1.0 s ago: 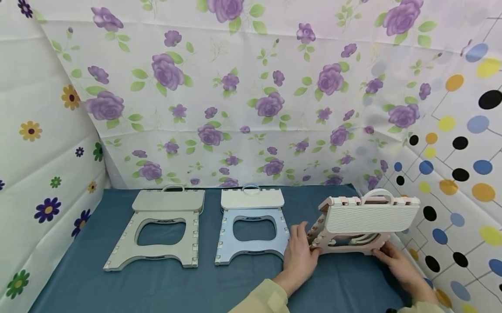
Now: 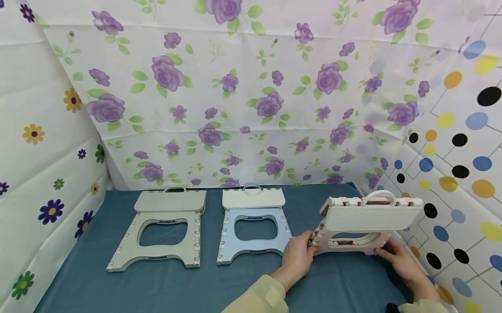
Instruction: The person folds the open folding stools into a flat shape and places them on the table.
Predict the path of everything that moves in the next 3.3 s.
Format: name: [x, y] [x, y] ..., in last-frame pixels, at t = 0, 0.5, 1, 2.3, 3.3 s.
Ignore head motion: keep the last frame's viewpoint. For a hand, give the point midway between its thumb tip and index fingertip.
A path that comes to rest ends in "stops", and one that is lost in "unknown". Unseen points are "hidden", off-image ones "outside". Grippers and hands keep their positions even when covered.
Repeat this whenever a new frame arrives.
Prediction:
pink and white folding stool: [362, 225] [361, 223] [342, 222] [337, 225] hidden

